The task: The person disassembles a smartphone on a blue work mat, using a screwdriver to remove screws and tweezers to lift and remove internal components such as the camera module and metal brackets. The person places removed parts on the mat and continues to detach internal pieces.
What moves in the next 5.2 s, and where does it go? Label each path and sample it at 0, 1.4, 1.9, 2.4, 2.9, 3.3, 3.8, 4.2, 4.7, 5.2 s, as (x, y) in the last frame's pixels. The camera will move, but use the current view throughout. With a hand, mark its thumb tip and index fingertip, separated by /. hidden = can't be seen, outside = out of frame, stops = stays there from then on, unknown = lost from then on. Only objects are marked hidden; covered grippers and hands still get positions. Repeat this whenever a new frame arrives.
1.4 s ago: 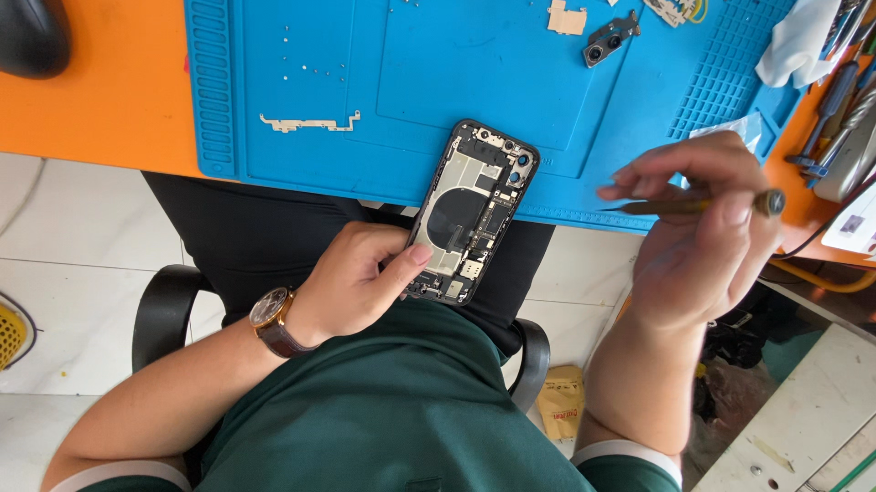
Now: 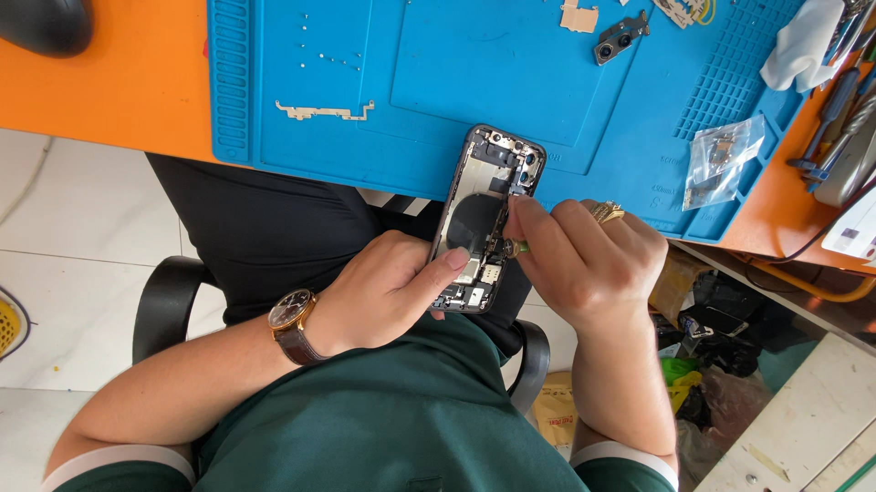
yellow and green precision screwdriver: (512, 247) (519, 253) (514, 261) (580, 243) (568, 230) (540, 247) (535, 245) (538, 235) (551, 228) (518, 229)
left hand: (462, 257)/(410, 303) (473, 268)/(420, 319) (471, 267)/(418, 315) (462, 263)/(419, 317) (458, 260)/(432, 315) stops
right hand: (519, 201)/(525, 220) (523, 206)/(525, 216) (514, 212)/(522, 218) (556, 198)/(559, 207) (528, 200)/(539, 196) (529, 194)/(535, 201) (529, 191)/(536, 198) (534, 187)/(540, 189) (528, 190)/(538, 183) (517, 191)/(525, 190)

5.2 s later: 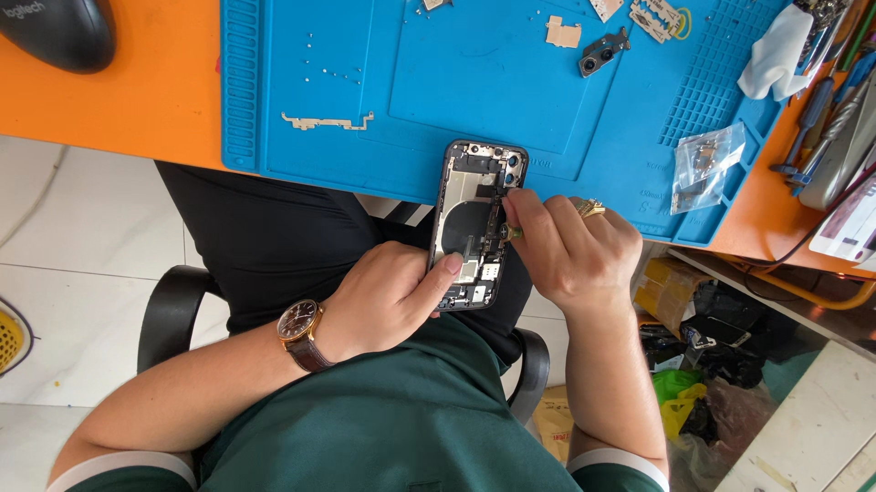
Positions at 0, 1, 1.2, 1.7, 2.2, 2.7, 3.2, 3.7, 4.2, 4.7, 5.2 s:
opened smartphone chassis: (476, 224) (502, 217) (519, 214) (514, 227) (515, 217) (521, 232) (526, 249) (540, 257) (544, 262) (545, 270) (544, 272)
yellow and green precision screwdriver: (511, 232) (574, 291) (570, 303) (618, 281) (547, 308) (537, 302) (560, 286) (589, 319) (578, 335) (562, 328) (575, 312)
left hand: (457, 261)/(431, 316) (483, 268)/(434, 306) (492, 264)/(446, 291) (490, 276)/(442, 309) (492, 268)/(449, 309) (487, 276)/(442, 311) (489, 290)/(436, 330) (495, 303)/(450, 329) (502, 316)/(464, 328) (504, 318)/(454, 344) (504, 318)/(447, 355)
right hand: (509, 197)/(516, 196) (524, 264)/(533, 226) (527, 269)/(540, 228) (568, 250)/(557, 226) (524, 254)/(531, 230) (560, 251)/(537, 241) (560, 240)/(555, 239) (562, 256)/(577, 257) (568, 267)/(572, 268) (568, 266)/(562, 270) (582, 257)/(566, 258)

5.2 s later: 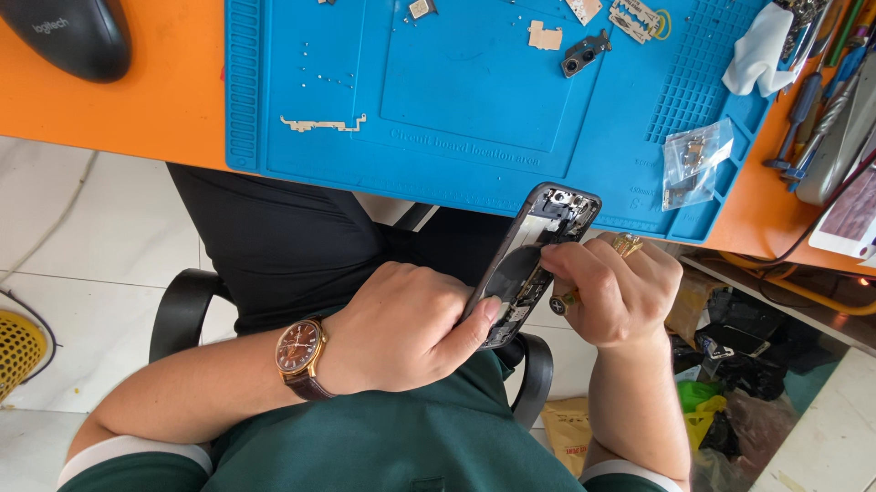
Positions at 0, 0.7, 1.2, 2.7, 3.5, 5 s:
opened smartphone chassis: (530, 262) (527, 261) (525, 259) (553, 283) (541, 274) (473, 234)
yellow and green precision screwdriver: (563, 302) (556, 298) (551, 293) (630, 354) (631, 344) (579, 195)
left hand: (491, 307)/(438, 345) (497, 301)/(438, 344) (495, 299)/(439, 341) (500, 336)/(462, 345) (493, 324)/(448, 339) (444, 261)/(396, 292)
right hand: (567, 248)/(553, 251) (565, 239)/(547, 251) (562, 237)/(543, 243) (564, 309)/(605, 312) (574, 283)/(620, 258) (573, 201)/(567, 181)

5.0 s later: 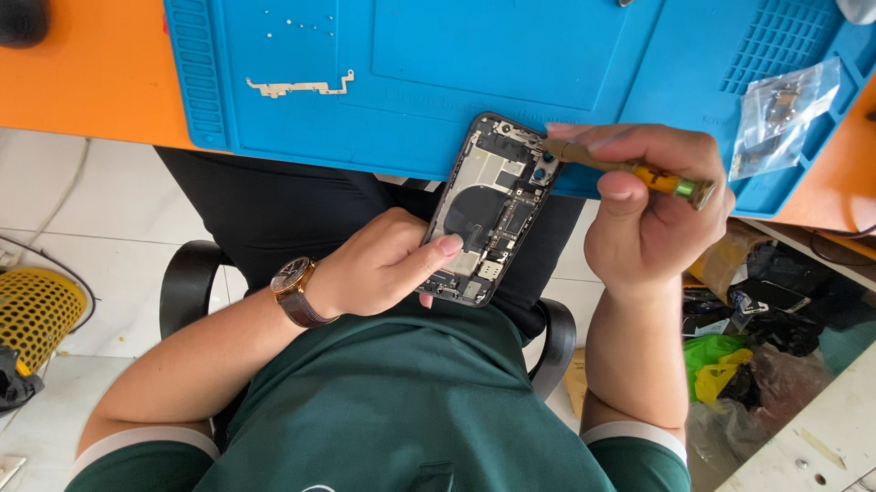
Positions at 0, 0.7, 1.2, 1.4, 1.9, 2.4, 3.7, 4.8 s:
opened smartphone chassis: (490, 209) (489, 209) (490, 209) (491, 209) (484, 189) (467, 145) (528, 154) (571, 125)
yellow and green precision screwdriver: (630, 171) (619, 149) (631, 148) (621, 155) (638, 142) (671, 121) (706, 128) (652, 221)
small front camera assembly with black flex cables: (513, 134) (510, 147) (513, 135) (513, 135) (515, 135) (545, 102) (598, 126) (599, 121)
left hand: (454, 242)/(401, 276) (453, 241)/(397, 282) (452, 242)/(401, 275) (454, 243)/(397, 276) (447, 225)/(387, 273) (459, 191)/(358, 161) (549, 119)/(581, 79) (565, 141)/(556, 120)
right hand: (623, 184)/(613, 148) (626, 154)/(601, 134) (635, 155)/(609, 134) (620, 162)/(605, 140) (656, 150)/(632, 124) (694, 120)/(657, 100) (753, 112)/(677, 111) (634, 212)/(651, 197)

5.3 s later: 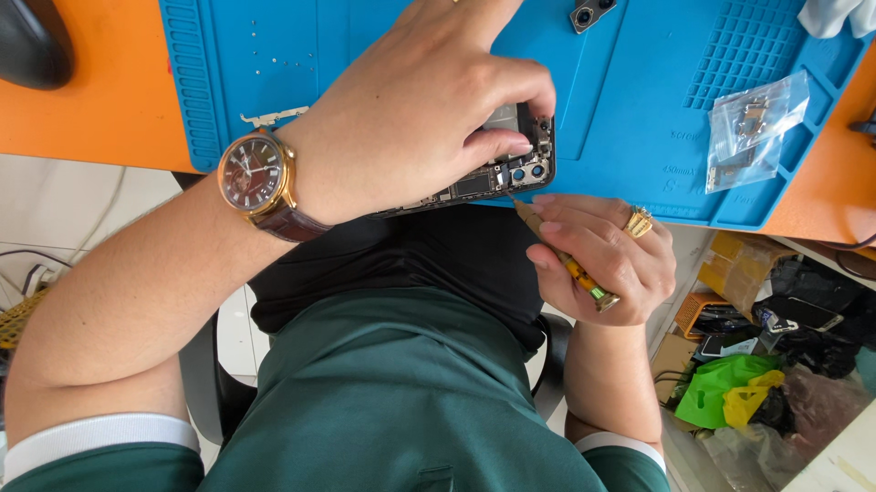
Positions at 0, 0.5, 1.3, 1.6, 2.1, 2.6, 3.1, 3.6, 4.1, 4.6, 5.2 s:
yellow and green precision screwdriver: (561, 250) (553, 254) (550, 248) (551, 248) (575, 249) (608, 241) (578, 238) (586, 233) (578, 236) (656, 226) (778, 221)
small front camera assembly with black flex cables: (539, 134) (527, 122) (527, 122) (527, 122) (527, 122) (527, 122) (527, 122) (527, 122) (524, 114) (608, 193) (811, 198)
left hand: (527, 147)/(526, 113) (522, 128)/(546, 99) (542, 117)/(521, 120) (540, 104)/(494, 124) (505, 160)/(468, 130) (503, 133)/(463, 134) (500, 110)/(464, 135) (495, 116)/(462, 130) (506, 99)/(458, 120) (558, 185)/(561, 152) (559, 285)/(570, 237)
right hand: (536, 243)/(550, 230) (528, 248)/(548, 238) (529, 244)/(544, 233) (530, 243)/(546, 232) (558, 242)/(570, 229) (597, 238)/(603, 227) (556, 234)/(582, 222) (561, 234)/(577, 213) (559, 235)/(576, 217) (628, 227)/(568, 223) (742, 186)/(715, 171)

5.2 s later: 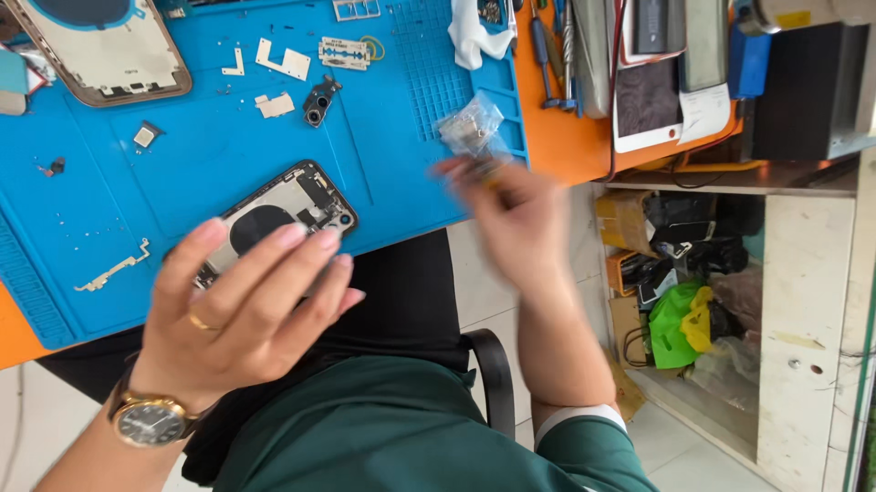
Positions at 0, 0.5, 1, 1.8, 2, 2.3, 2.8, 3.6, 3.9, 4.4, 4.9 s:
opened smartphone chassis: (267, 230) (267, 230) (267, 230) (267, 230) (267, 230) (267, 230) (267, 230) (267, 230) (267, 230) (295, 226) (304, 224)
yellow and green precision screwdriver: (495, 186) (691, 44) (695, 48) (354, 142) (339, 125) (338, 114) (685, 35) (552, 169) (434, 229) (436, 209) (413, 234)
small front camera assembly with black flex cables: (463, 168) (647, 36) hidden hidden hidden hidden hidden hidden hidden hidden hidden
left hand: (359, 294)/(345, 257) (281, 269)/(272, 265) (222, 274)/(212, 253) (282, 284)/(243, 239) (280, 281)/(241, 242) (279, 280)/(241, 244) (289, 284)/(259, 238) (294, 285)/(264, 236) (279, 260)/(280, 233) (325, 268)/(280, 211) (333, 258)/(293, 218)
right hand: (459, 175)/(444, 172) (674, 33)/(642, 59) (685, 32)/(696, 20) (355, 133)/(318, 111) (337, 120)/(302, 101) (346, 104)/(320, 97) (666, 19)/(664, 28) (530, 156)/(499, 142) (468, 226)/(427, 207) (443, 199)/(435, 199) (408, 233)/(414, 221)

